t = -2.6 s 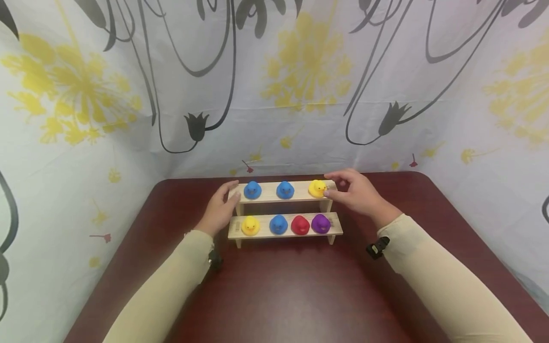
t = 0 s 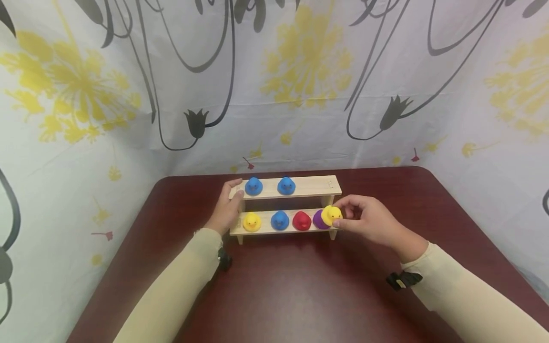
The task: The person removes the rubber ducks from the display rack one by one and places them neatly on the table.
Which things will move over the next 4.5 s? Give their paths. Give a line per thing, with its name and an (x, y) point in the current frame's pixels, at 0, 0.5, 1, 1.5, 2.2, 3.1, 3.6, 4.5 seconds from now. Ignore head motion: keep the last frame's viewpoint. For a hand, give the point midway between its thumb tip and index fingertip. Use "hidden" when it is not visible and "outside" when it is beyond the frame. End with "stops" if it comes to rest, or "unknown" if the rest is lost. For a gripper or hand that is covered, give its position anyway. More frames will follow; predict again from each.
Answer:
yellow rubber duck: (331, 215) (330, 234) (330, 246) (327, 250) stops
right hand: (338, 219) (337, 238) (335, 248) (331, 253) (332, 253) (322, 209) (311, 196) (300, 185)

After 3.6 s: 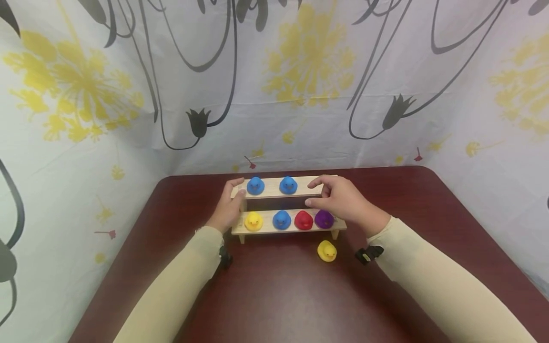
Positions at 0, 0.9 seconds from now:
right hand: (313, 196) (302, 185)

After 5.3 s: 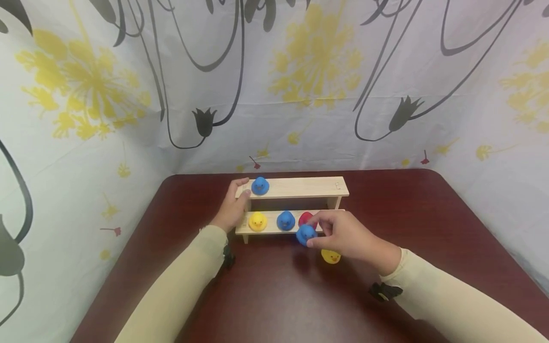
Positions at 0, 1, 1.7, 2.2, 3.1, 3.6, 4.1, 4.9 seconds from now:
blue rubber duck: (306, 235) (308, 252) stops
left hand: (254, 184) (254, 184) (254, 184) (254, 184) (254, 184) (254, 184) (255, 184) (266, 184)
right hand: (312, 238) (313, 254) (313, 256) (313, 247) (339, 178) (331, 181) stops

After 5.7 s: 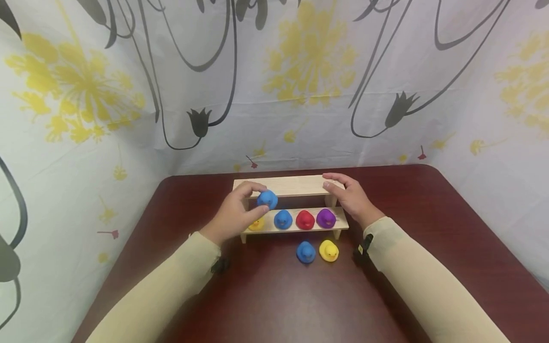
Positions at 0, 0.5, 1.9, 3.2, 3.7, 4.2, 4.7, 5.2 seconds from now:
blue rubber duck: (267, 200) (281, 230) (285, 252) stops
left hand: (274, 200) (288, 231) (292, 256) (283, 232) (266, 219) (261, 220) stops

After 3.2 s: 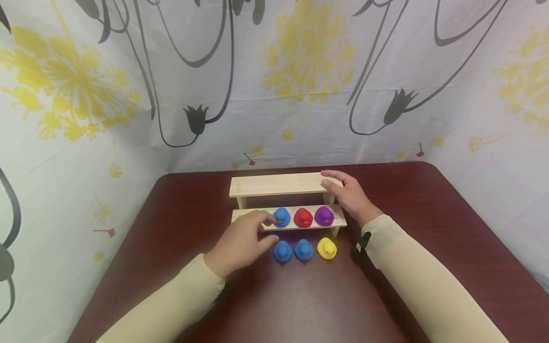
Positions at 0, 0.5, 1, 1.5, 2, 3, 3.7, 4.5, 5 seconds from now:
yellow rubber duck: (252, 220) (252, 220) (253, 219) (253, 219) (254, 220) (260, 242) (259, 248) stops
left hand: (281, 231) (264, 218) (259, 218) (258, 219) (260, 220) (267, 244) (266, 250) (263, 253) (266, 243)

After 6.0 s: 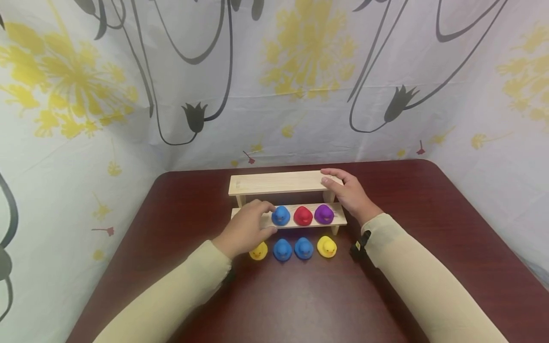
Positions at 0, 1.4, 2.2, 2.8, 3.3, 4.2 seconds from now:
blue rubber duck: (280, 215) (278, 217) (274, 231) (271, 244) (270, 253) (270, 267)
left hand: (282, 220) (284, 217) (280, 233) (278, 247) (277, 256) (277, 267)

